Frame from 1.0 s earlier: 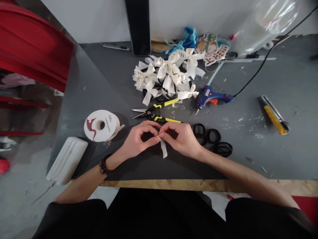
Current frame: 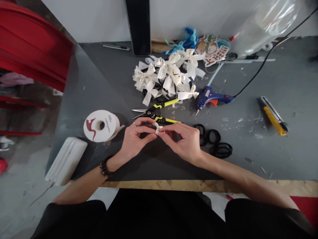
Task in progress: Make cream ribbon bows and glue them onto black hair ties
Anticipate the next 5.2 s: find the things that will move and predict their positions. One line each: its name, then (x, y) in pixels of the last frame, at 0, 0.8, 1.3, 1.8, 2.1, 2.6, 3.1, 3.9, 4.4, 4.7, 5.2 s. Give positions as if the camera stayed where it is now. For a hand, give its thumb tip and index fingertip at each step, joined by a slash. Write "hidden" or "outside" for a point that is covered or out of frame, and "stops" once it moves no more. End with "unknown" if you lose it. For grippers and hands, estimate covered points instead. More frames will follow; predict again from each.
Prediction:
cream ribbon bow: (158, 129) (161, 128) (159, 126) (159, 125) (156, 130) (157, 135) (158, 133) (162, 138) (157, 137) stops
left hand: (158, 136)/(157, 133) (157, 133)/(156, 135) (156, 130)/(155, 132) (157, 131)/(156, 132) (157, 135)/(155, 135) (160, 151)/(156, 114) (158, 136)/(153, 117) (162, 139)/(159, 132) (155, 134)/(152, 133) (155, 134)/(154, 132) (157, 137)/(157, 134)
right hand: (161, 133)/(160, 133) (159, 138)/(158, 138) (159, 137)/(158, 135) (160, 133)/(160, 133) (160, 133)/(160, 135) (159, 137)/(159, 140) (163, 123)/(166, 134) (159, 133)/(163, 125) (161, 134)/(162, 132) (157, 143)/(160, 134) (162, 134)/(159, 134)

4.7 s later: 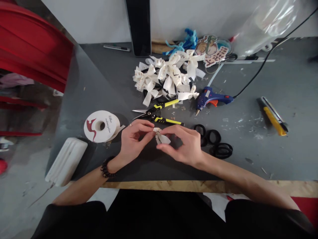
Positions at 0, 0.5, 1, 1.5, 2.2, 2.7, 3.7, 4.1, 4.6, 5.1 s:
left hand: (156, 134)/(154, 133) (157, 137)/(157, 134) (158, 136)/(159, 135) (160, 140)/(158, 136) (156, 131)/(155, 136) (154, 128)/(154, 131) (158, 135)/(156, 135) (156, 135)/(158, 136) (161, 138)/(157, 129) (158, 132)/(155, 124)
right hand: (157, 144)/(160, 135) (162, 134)/(159, 134) (162, 134)/(159, 134) (163, 134)/(160, 134) (161, 136)/(159, 129) (161, 136)/(159, 129) (156, 137)/(156, 134) (159, 139)/(158, 142) (159, 133)/(159, 132) (161, 130)/(161, 125)

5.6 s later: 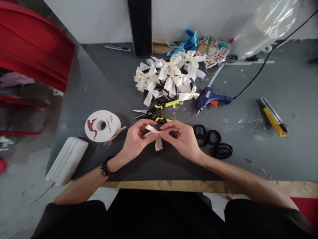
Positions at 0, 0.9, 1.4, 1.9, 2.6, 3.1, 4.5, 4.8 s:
cream ribbon bow: (156, 134) (158, 135) (158, 132) (158, 141) stops
left hand: (161, 135)/(155, 124) (159, 136)/(156, 132) (160, 136)/(159, 131) (161, 140)/(156, 137) (161, 139)/(156, 137) (160, 136)/(159, 137) stops
right hand: (159, 134)/(161, 129) (165, 131)/(163, 133) (162, 135)/(160, 136) (163, 134)/(157, 135) (162, 135)/(159, 138) (164, 134)/(159, 134) (163, 136)/(161, 136) (163, 137)/(161, 137)

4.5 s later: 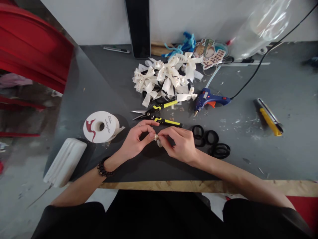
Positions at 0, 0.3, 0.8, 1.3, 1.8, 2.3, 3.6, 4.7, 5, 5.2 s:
cream ribbon bow: (157, 139) (155, 140) (155, 136) (155, 139) (157, 138) (158, 135) (155, 135) (158, 131) stops
left hand: (157, 134)/(155, 138) (157, 135)/(157, 140) (155, 133)/(156, 137) (158, 136)/(158, 140) (156, 132)/(155, 137) (159, 140)/(156, 136) (158, 138)/(154, 135) (157, 135)/(157, 125) (158, 139)/(158, 126) (159, 140)/(159, 126)

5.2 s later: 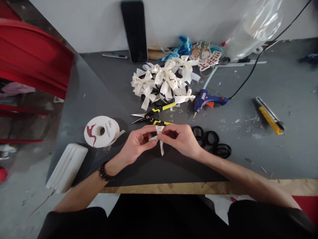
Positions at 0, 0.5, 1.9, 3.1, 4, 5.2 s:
cream ribbon bow: (159, 135) (156, 133) (156, 139) (154, 141) (154, 140) (156, 139)
left hand: (158, 143)/(159, 128) (155, 136)/(150, 127) (161, 144)/(157, 135) (156, 139)/(150, 128) (149, 132)/(148, 121) (160, 141)/(149, 119)
right hand: (158, 135)/(160, 138) (160, 137)/(157, 127) (164, 132)/(158, 122) (157, 140)/(155, 131) (157, 141)/(155, 130) (163, 133)/(161, 124)

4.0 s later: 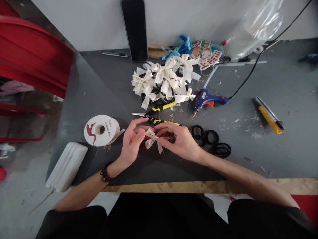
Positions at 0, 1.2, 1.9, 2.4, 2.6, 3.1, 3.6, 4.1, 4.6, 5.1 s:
cream ribbon bow: (154, 139) (156, 138) (152, 134) (154, 135) (155, 135) (154, 135) (152, 131) (155, 132) (162, 143) hidden
blue hot glue gun: (207, 100) (207, 100) (207, 100) (207, 100) (207, 100) (207, 100) (207, 100) (205, 98) (211, 97) (179, 118)
left hand: (149, 131)/(148, 120) (160, 140)/(150, 118) (153, 132)/(145, 119) (156, 135)/(152, 121) (156, 136)/(150, 121) (156, 136)/(146, 118) (151, 131)/(144, 118) (157, 137)/(150, 121) (157, 144)/(161, 136) unknown
right hand: (158, 140)/(155, 129) (163, 132)/(161, 123) (159, 140)/(159, 125) (161, 140)/(162, 130) (162, 139)/(160, 128) (158, 137)/(163, 130) (164, 128)/(166, 123) (206, 99)/(216, 91) (212, 102)/(219, 95) (186, 122)/(183, 112)

